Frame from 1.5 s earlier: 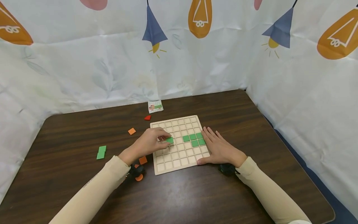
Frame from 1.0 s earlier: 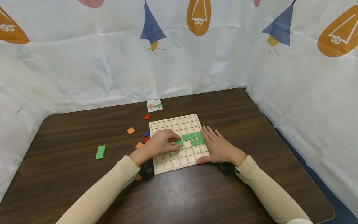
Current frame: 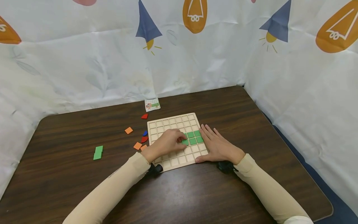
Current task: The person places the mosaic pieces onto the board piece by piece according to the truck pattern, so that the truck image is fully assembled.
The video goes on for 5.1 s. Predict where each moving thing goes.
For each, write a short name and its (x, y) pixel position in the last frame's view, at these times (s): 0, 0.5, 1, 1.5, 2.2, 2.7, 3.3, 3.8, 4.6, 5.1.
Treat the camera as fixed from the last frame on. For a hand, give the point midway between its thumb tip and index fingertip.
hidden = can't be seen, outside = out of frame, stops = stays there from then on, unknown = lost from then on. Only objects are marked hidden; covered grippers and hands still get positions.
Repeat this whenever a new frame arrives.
left hand: (182, 144) (182, 144) (179, 143) (156, 137) (119, 140) (98, 151) (90, 154) (88, 158) stops

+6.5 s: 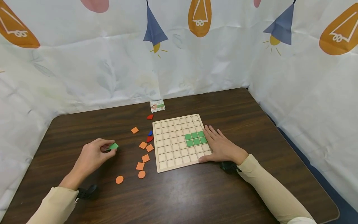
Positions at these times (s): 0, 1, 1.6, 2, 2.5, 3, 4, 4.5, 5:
green square tile: (114, 146) (128, 142) (143, 137) (153, 136) (162, 135) (168, 136) (179, 137) stops
left hand: (107, 148) (121, 143) (137, 139) (148, 137) (157, 136) (165, 136) (176, 138) stops

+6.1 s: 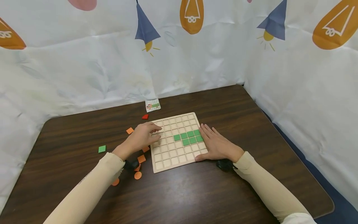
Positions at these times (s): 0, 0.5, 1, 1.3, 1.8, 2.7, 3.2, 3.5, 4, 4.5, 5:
green square tile: (102, 149) (102, 149) (102, 149) (102, 149) (102, 149) (101, 149) (103, 148) (106, 146) (114, 144) (127, 142) (140, 141)
left hand: (155, 134) (133, 135) (117, 138) (108, 141) (99, 147) (95, 151) (97, 150) (100, 149) (108, 146) (121, 143) (135, 143)

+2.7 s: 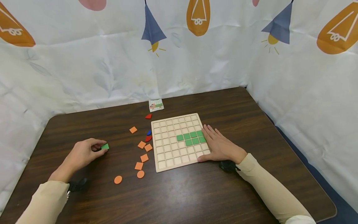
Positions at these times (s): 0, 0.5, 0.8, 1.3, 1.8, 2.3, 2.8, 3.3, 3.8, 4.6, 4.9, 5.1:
green square tile: (105, 147) (106, 146) (110, 145) (118, 143) (131, 141) (144, 140) (158, 142) (170, 142) (177, 143) (181, 143) stops
left hand: (99, 149) (101, 148) (104, 147) (112, 144) (124, 142) (139, 142) (153, 144) (166, 144) (173, 145) (178, 144) stops

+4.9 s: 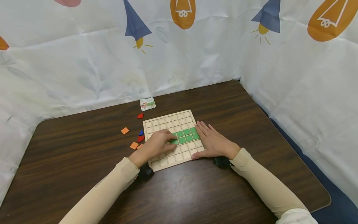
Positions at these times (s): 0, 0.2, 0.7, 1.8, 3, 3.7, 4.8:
left hand: (172, 143) (172, 143) (170, 143) (134, 141) (127, 146) (127, 145) (126, 143)

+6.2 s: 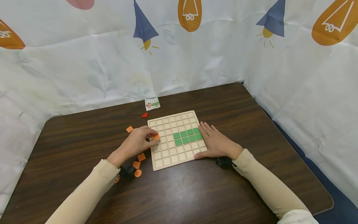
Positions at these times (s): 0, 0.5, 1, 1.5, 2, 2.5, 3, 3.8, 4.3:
orange square tile: (156, 137) (164, 140) (170, 143) stops
left hand: (152, 139) (160, 141) (166, 144) (167, 145) (167, 145) (163, 143) (147, 141) (136, 155) (136, 160)

